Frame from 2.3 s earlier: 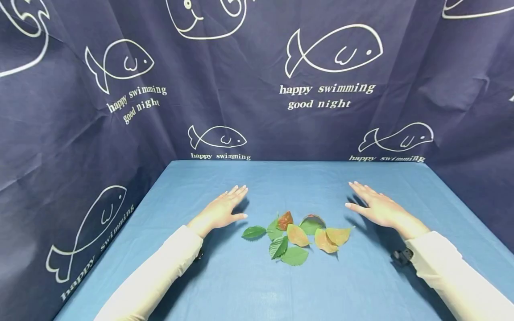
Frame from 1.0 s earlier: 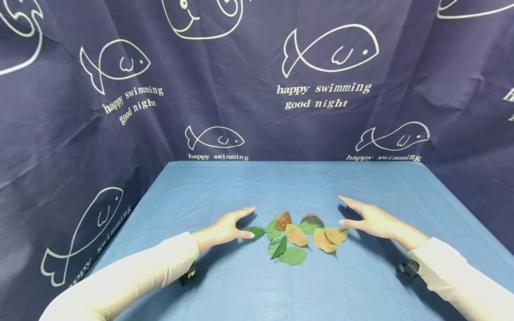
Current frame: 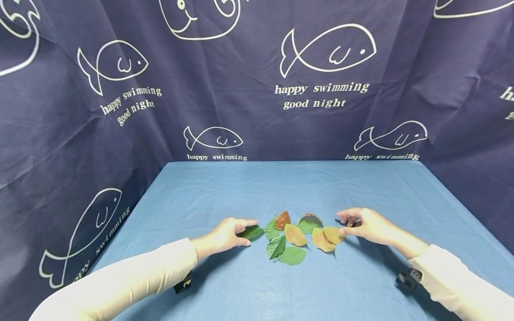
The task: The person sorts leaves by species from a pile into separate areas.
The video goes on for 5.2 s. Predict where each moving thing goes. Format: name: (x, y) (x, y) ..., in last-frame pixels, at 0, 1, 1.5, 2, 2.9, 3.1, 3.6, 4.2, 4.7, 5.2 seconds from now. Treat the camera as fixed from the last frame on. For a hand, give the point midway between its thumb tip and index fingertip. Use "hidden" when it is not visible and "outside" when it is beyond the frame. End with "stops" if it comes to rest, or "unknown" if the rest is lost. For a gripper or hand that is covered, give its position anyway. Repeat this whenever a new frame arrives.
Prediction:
yellow leaf: (334, 235) (335, 235) (335, 237) (336, 234) (328, 213) (322, 207) (313, 198) (309, 182) (311, 175) (313, 168)
right hand: (343, 224) (344, 234) (345, 233) (346, 229) (339, 208) (332, 202) (324, 194) (321, 178) (325, 174) (326, 168)

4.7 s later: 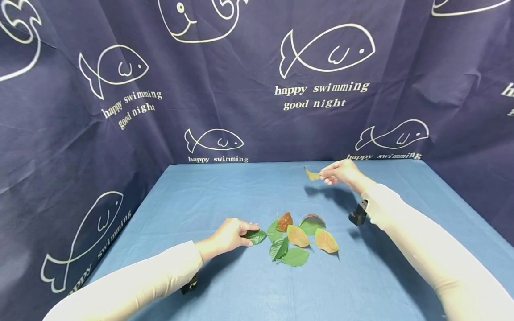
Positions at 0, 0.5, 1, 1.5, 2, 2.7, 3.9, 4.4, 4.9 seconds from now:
yellow leaf: (312, 176) (314, 168) (311, 166) (306, 169) (303, 170) stops
right hand: (326, 174) (327, 168) (325, 167) (319, 168) (317, 168) (319, 167) (328, 158) (328, 152) (319, 154)

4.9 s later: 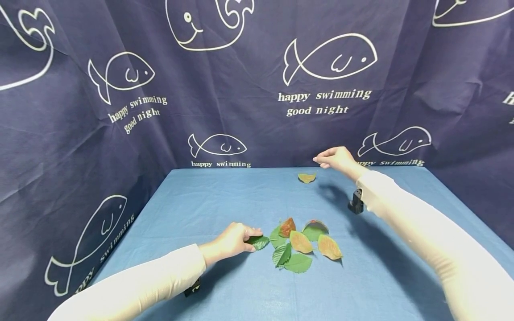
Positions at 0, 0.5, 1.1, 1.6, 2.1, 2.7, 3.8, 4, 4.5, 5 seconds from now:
curled red and olive leaf: (316, 224) (316, 224) (316, 224) (316, 224) (316, 224) (318, 224) (320, 219) (318, 218) (319, 209) (324, 192)
right hand: (321, 159) (317, 167) (314, 181) (314, 196) (316, 209) (319, 220) (320, 214) (320, 211) (323, 202) (331, 185)

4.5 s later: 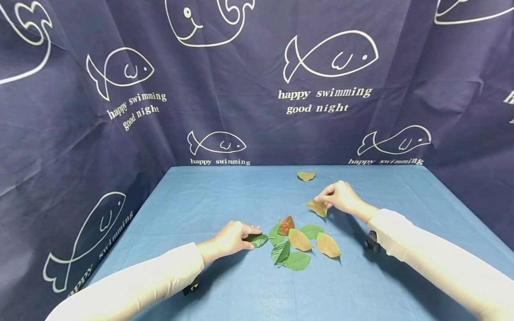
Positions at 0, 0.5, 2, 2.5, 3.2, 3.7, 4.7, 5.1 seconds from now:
curled red and olive leaf: (318, 208) (324, 190) (324, 167) (323, 168) (320, 172) stops
right hand: (322, 201) (330, 183) (331, 163) (330, 165) (326, 168) (325, 167) (321, 169) (317, 172)

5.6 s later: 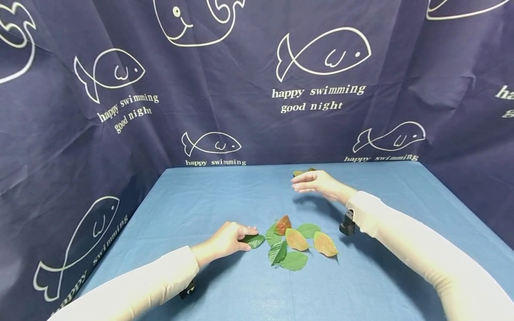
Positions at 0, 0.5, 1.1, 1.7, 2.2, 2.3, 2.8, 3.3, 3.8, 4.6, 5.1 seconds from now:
reddish-brown leaf: (283, 226) (283, 226) (283, 228) (280, 228) (278, 219) (278, 216) (283, 200) (289, 189) (300, 174) (322, 156) (329, 161)
right hand: (299, 185) (289, 206) (290, 219) (292, 222) (290, 214) (290, 210) (296, 197) (302, 186) (312, 172) (336, 157) (342, 162)

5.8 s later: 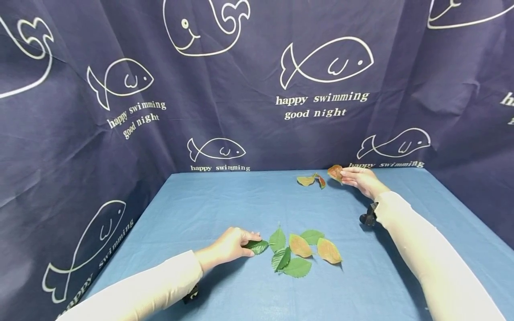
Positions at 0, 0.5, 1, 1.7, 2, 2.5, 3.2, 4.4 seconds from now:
right hand: (348, 172) (345, 176) (346, 177) (348, 175) (346, 177) (342, 182) (338, 205) (330, 243)

